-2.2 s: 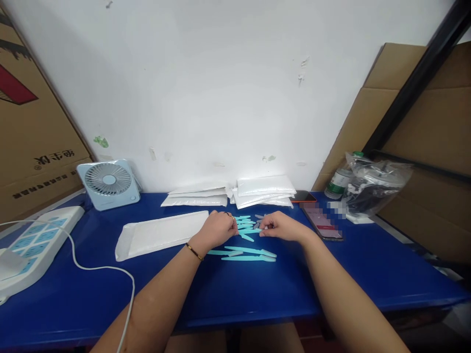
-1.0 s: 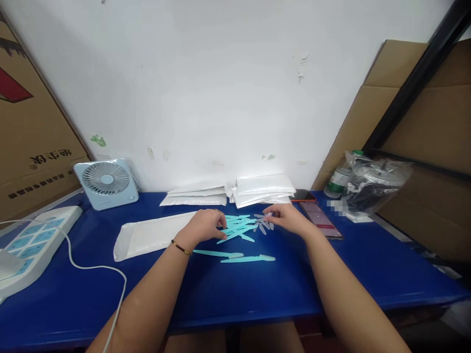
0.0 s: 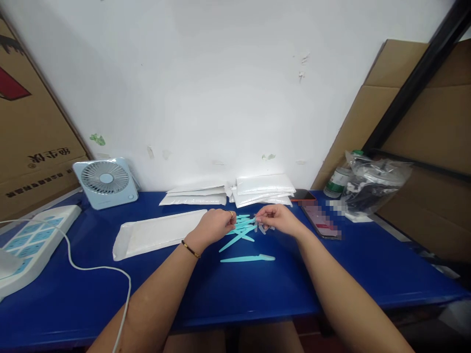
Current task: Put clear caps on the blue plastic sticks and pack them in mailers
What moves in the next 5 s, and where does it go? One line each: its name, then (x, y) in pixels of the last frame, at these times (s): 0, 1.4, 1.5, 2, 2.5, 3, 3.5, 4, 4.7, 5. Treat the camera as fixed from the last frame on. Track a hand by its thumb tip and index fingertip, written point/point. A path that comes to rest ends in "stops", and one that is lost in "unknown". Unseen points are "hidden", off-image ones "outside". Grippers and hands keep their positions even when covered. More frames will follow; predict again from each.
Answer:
blue plastic stick: hidden (240, 209) (240, 209) (240, 213) (242, 215) (249, 248) (246, 252) stops
left hand: (233, 227)/(232, 228) (232, 213)/(233, 218) (232, 211)/(235, 220) (234, 215)/(232, 220) (237, 218)/(235, 223) (249, 248)/(246, 247) (237, 235)/(234, 237) (235, 230)/(233, 232) (232, 225)/(230, 229) (232, 218)/(231, 223)
right hand: (257, 219)/(256, 220) (266, 206)/(263, 205) (265, 207)/(263, 204) (264, 208)/(261, 205) (258, 211)/(255, 212) (267, 218)/(265, 218) (264, 227)/(266, 228) (259, 228)/(260, 228) (269, 225)/(271, 226) (264, 219)/(266, 220)

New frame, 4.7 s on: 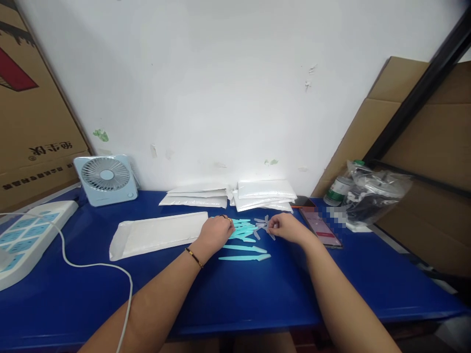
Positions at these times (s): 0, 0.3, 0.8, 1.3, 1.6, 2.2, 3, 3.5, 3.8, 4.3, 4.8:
left hand: (233, 228)/(230, 233) (233, 221)/(231, 226) (234, 219)/(234, 225) (239, 225)/(239, 229) (243, 239)/(238, 240) (233, 228)/(231, 230) (238, 231)/(235, 235) (234, 237)/(233, 237) (233, 234)/(234, 234) (231, 231)/(229, 236) (235, 229)/(231, 235)
right hand: (270, 231)/(271, 231) (265, 224)/(267, 225) (266, 213)/(263, 212) (257, 218)/(257, 225) (257, 227)/(261, 231) (271, 214)/(267, 212) (258, 232)/(256, 232) (266, 229)/(267, 230) (270, 228)/(269, 228) (262, 231)/(258, 232) (252, 231)/(248, 232)

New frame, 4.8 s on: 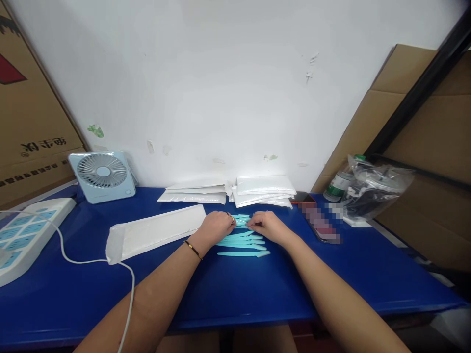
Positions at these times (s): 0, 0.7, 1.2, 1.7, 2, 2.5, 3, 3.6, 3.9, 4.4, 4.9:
left hand: (233, 225)/(230, 231) (231, 233)/(232, 237) (234, 234)/(237, 234) (238, 236)/(237, 237) (231, 227)/(230, 227) (232, 228)/(228, 230) (235, 230)/(232, 233) (229, 226)/(227, 229) stops
right hand: (251, 227)/(247, 228) (261, 231)/(259, 232) (251, 236)/(250, 235) (272, 222)/(270, 222) (269, 225)/(263, 223) (262, 227)/(262, 228) (256, 230)/(253, 230) (274, 229)/(276, 225) (273, 225)/(271, 223) (267, 222)/(264, 220) (258, 224)/(255, 226)

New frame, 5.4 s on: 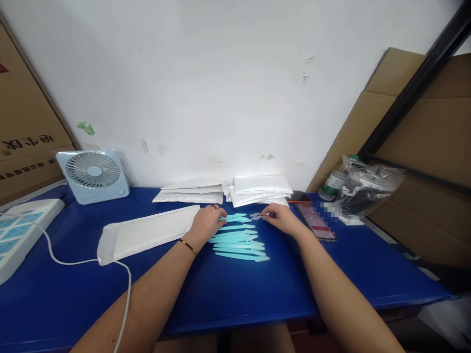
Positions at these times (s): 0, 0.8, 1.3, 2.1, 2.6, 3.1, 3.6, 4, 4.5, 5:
left hand: (226, 220)/(225, 219) (226, 223)/(225, 228) (227, 226)/(227, 230) (229, 225)/(229, 230) (227, 222)/(229, 220) (226, 222)/(225, 225) (225, 219)/(224, 226) (228, 221)/(226, 228) (227, 219)/(228, 218) (227, 221)/(225, 223)
right hand: (265, 217)/(262, 216) (262, 226)/(260, 225) (259, 228)/(257, 228) (256, 225)/(254, 227) (273, 211)/(271, 204) (267, 219)/(264, 218) (259, 222)/(259, 222) (252, 223)/(250, 225) (265, 216)/(263, 215) (267, 220)/(266, 220)

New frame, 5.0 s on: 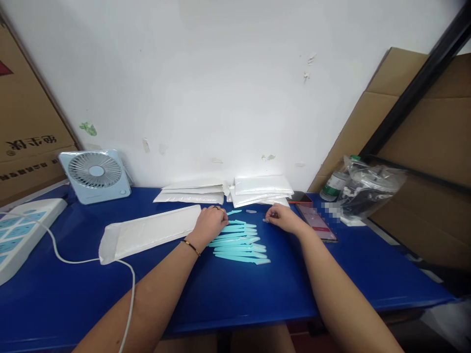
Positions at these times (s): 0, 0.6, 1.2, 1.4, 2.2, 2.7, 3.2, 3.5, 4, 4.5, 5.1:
white bubble mailer: (151, 231) (151, 231) (151, 231) (151, 231) (151, 231) (151, 231) (151, 231) (151, 231) (151, 231) (171, 232) (217, 225)
bunch of blue plastic sticks: (239, 243) (239, 243) (239, 243) (239, 243) (245, 248) (258, 233) (234, 218) (243, 228) (270, 224) (269, 225) (267, 231)
left hand: (228, 221)/(225, 223) (232, 222)/(230, 223) (224, 216)/(225, 217) (226, 217)/(226, 218) (239, 256)/(239, 241) (253, 242)/(251, 233) (247, 216)/(243, 212) (255, 228)/(242, 202) (232, 240)/(215, 194) (186, 212)/(181, 208) (214, 224)/(188, 187)
right hand: (268, 220)/(267, 221) (251, 223)/(249, 222) (252, 215)/(249, 214) (249, 217)/(246, 216) (252, 257)/(243, 242) (255, 243)/(247, 226) (251, 221)/(251, 191) (230, 234)/(232, 216) (260, 211)/(259, 212) (255, 215)/(258, 216) (249, 221)/(260, 227)

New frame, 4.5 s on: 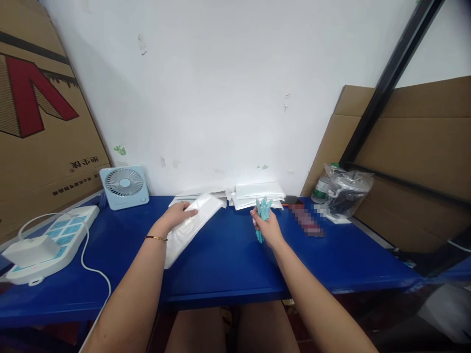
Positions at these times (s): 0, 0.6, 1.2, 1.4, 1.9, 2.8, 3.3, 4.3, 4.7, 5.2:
white bubble mailer: (188, 226) (224, 215) (232, 219) (232, 219) (237, 214) (236, 210) (254, 174) (260, 186) stops
white bubble mailer: hidden hidden hidden hidden hidden (194, 194) (197, 192) (206, 204) (214, 204) (206, 199)
bunch of blue plastic sticks: (262, 217) (261, 221) (282, 211) (277, 212) (265, 194) hidden hidden hidden hidden hidden
left hand: (198, 211)/(194, 209) (221, 217)/(201, 190) (233, 230)/(238, 211) (236, 231)/(241, 210) (244, 224)/(244, 204) (234, 202)/(238, 200) (200, 193)/(201, 192) (187, 193)/(193, 193) (201, 188)/(197, 183) (196, 177)/(195, 172)
right hand: (252, 211)/(254, 212) (247, 215)/(256, 220) (283, 198)/(284, 203) (278, 198)/(279, 203) (255, 189)/(255, 190) (236, 179)/(239, 168) (274, 164)/(272, 169) (234, 218)/(225, 215) (246, 241)/(245, 209) (234, 236)/(232, 218)

